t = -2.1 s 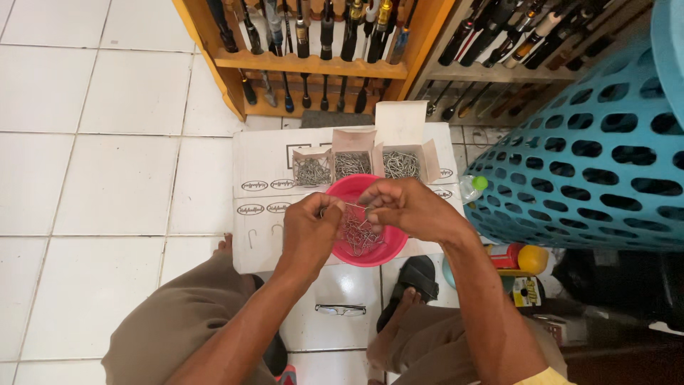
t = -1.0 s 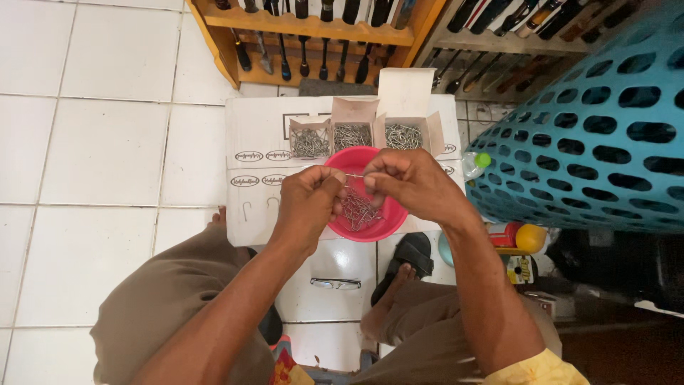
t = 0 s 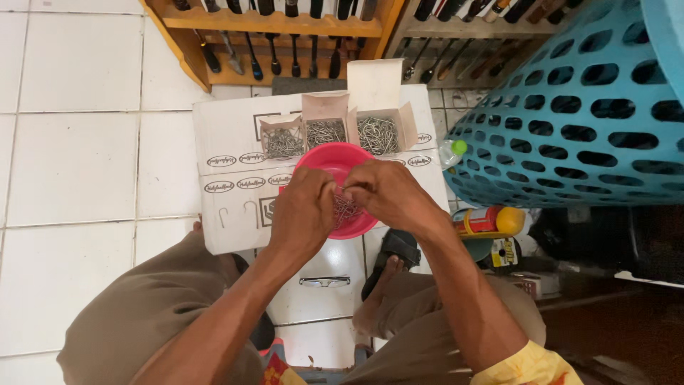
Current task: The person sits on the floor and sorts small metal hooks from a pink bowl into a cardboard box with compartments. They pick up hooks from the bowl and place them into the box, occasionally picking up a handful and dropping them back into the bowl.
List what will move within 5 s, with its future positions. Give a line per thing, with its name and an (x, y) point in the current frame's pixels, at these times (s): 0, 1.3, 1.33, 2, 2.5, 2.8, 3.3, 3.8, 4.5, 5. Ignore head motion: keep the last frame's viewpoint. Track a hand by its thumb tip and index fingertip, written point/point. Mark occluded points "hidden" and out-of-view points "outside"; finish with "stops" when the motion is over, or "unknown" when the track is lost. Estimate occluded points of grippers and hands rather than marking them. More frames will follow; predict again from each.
large silver fishing hook: hidden (277, 174) (275, 173) (265, 174) (275, 175) (282, 179) (293, 184) (304, 189) (294, 180) (276, 177)
silver fishing hook: hidden hidden hidden hidden hidden (335, 174) (345, 176) (323, 168) (305, 173) (344, 133)
left hand: (328, 185)/(331, 186) (288, 173)/(299, 161) (286, 174)/(297, 162) (275, 176)/(288, 162) (285, 179)/(298, 166) (301, 179)/(311, 172) (319, 180)/(325, 181) (291, 152)/(314, 167) (273, 149)/(307, 160) (255, 149)/(287, 153)
right hand: (350, 191)/(343, 192) (353, 136)/(352, 138) (350, 135)/(350, 137) (323, 184)/(322, 183) (326, 190)/(325, 190) (347, 184)/(338, 186) (361, 177)/(348, 180) (340, 181)/(334, 182) (324, 183)/(319, 185) (345, 135)/(341, 132)

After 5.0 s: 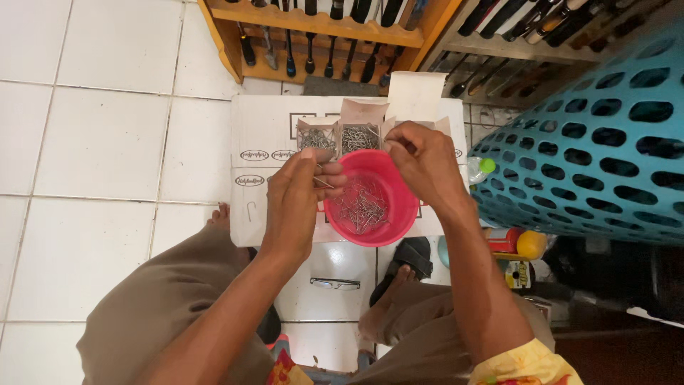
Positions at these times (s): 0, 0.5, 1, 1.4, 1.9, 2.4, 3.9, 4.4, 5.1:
large silver fishing hook: (322, 180) (304, 181) (317, 185) (327, 187) (330, 187) (337, 189) (360, 180) (362, 180) (366, 188)
silver fishing hook: hidden hidden hidden hidden hidden hidden (398, 183) (385, 186) (376, 190)
left hand: (307, 151)/(333, 157) (282, 154)/(314, 155) (301, 156)/(329, 159) (312, 155)/(336, 161) (317, 157)/(340, 161) (326, 159)/(346, 164) (352, 180)/(357, 184) (359, 176)/(366, 184) (365, 181)/(373, 188)
right hand: (388, 144)/(384, 141) (376, 137)/(373, 128) (347, 191)/(347, 190) (359, 195)/(361, 198) (351, 195)/(349, 194) (358, 197)/(354, 197) (408, 187)/(389, 182) (390, 191)/(375, 182) (381, 191)/(374, 187)

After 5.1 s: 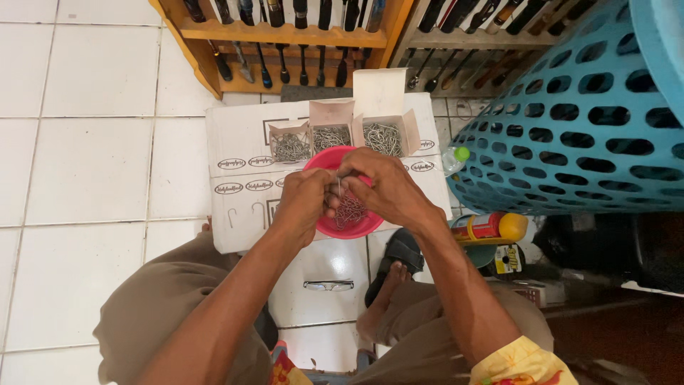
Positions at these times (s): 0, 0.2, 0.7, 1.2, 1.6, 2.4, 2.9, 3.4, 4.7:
left hand: (335, 176)/(343, 182) (335, 187)/(342, 190) (331, 200)/(337, 213) (322, 204)/(332, 211) (286, 173)/(300, 165) (271, 172)/(286, 163) (277, 171)/(293, 162) (283, 169)/(298, 161) (313, 183)/(318, 184)
right hand: (346, 182)/(338, 178) (348, 182)/(335, 176) (343, 198)/(331, 193) (338, 202)/(328, 203) (361, 148)/(363, 149) (333, 161)/(333, 168) (332, 182)/(335, 183) (336, 181)/(338, 183) (321, 167)/(323, 163)

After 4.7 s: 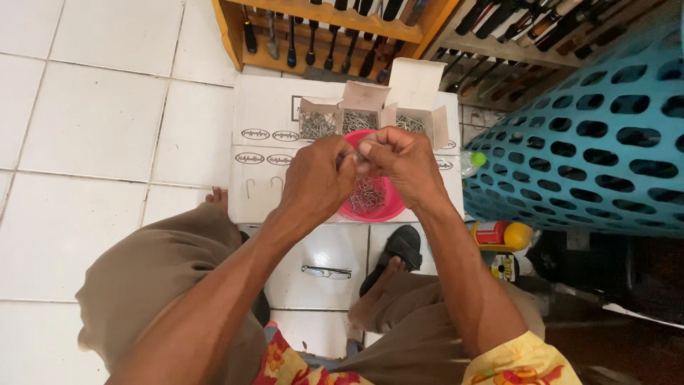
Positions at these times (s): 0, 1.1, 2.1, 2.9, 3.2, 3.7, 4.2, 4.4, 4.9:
left hand: (351, 161)/(354, 163) (247, 113)/(271, 85) (264, 126)/(292, 107) (328, 150)/(339, 148) (355, 165)/(356, 169) (357, 162)/(362, 164) (347, 152)/(351, 158) (337, 145)/(344, 151) (263, 117)/(287, 102)
right hand: (362, 145)/(362, 142) (327, 132)/(320, 125) (339, 188)/(344, 178) (361, 163)/(351, 163) (365, 163)/(357, 162) (363, 165)/(358, 165) (362, 175)/(358, 170) (361, 160)/(354, 163) (329, 139)/(328, 139)

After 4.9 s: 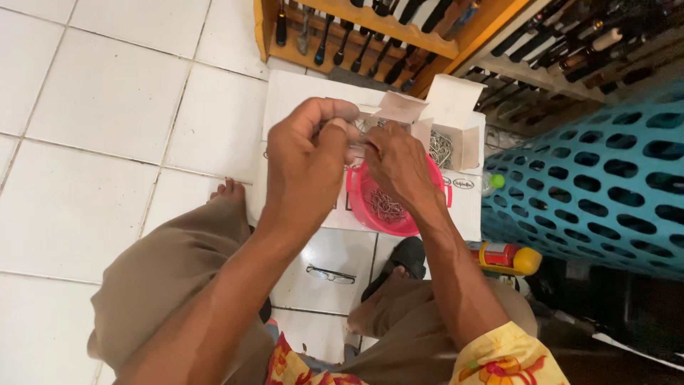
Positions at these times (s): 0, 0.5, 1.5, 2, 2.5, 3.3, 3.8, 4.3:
silver fishing hook: hidden hidden hidden (390, 191) (409, 193) (416, 184) stops
left hand: (335, 130)/(359, 117) (333, 136)/(359, 123) (351, 138)/(374, 127) (366, 154)/(384, 149) (395, 181)/(398, 172) (407, 191)/(406, 195) (407, 192)/(402, 199) (408, 189)/(404, 201)
right hand: (369, 150)/(366, 150) (376, 132)/(371, 137) (381, 195)/(384, 195) (409, 187)/(397, 186) (422, 185)/(416, 190) (442, 183)/(429, 179) (420, 194)/(411, 185) (427, 186)/(419, 183)

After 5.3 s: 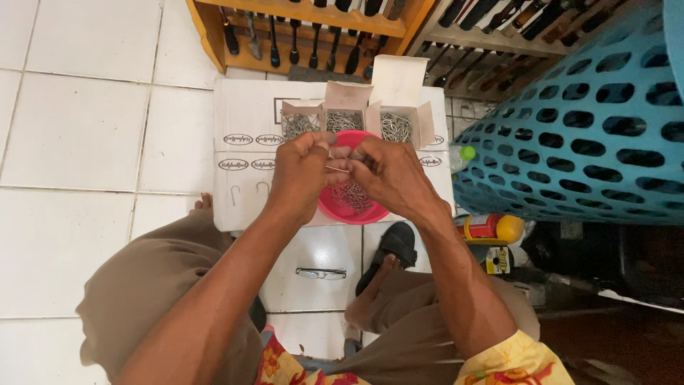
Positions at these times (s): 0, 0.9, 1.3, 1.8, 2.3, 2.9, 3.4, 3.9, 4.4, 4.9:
large silver fishing hook: (335, 166) (282, 136) (282, 138) (304, 143) (321, 152) (336, 162) (312, 156) (272, 142) hidden hidden
small silver fishing hook: hidden hidden hidden hidden hidden (353, 158) (337, 153) hidden hidden hidden
left hand: (323, 147)/(336, 139) (275, 136)/(291, 120) (277, 136)/(296, 129) (300, 147)/(319, 137) (324, 147)/(338, 147) (351, 166)/(350, 159) (325, 156)/(334, 163) (269, 139)/(292, 132) (255, 128)/(279, 121) (260, 128)/(283, 122)
right hand: (356, 167)/(355, 166) (362, 118)/(365, 118) (332, 175)/(332, 175) (335, 184)/(327, 181) (354, 163)/(350, 159) (357, 144)/(358, 143) (341, 159)/(338, 157) (327, 139)/(324, 140) (322, 129)/(324, 132) (334, 129)/(328, 136)

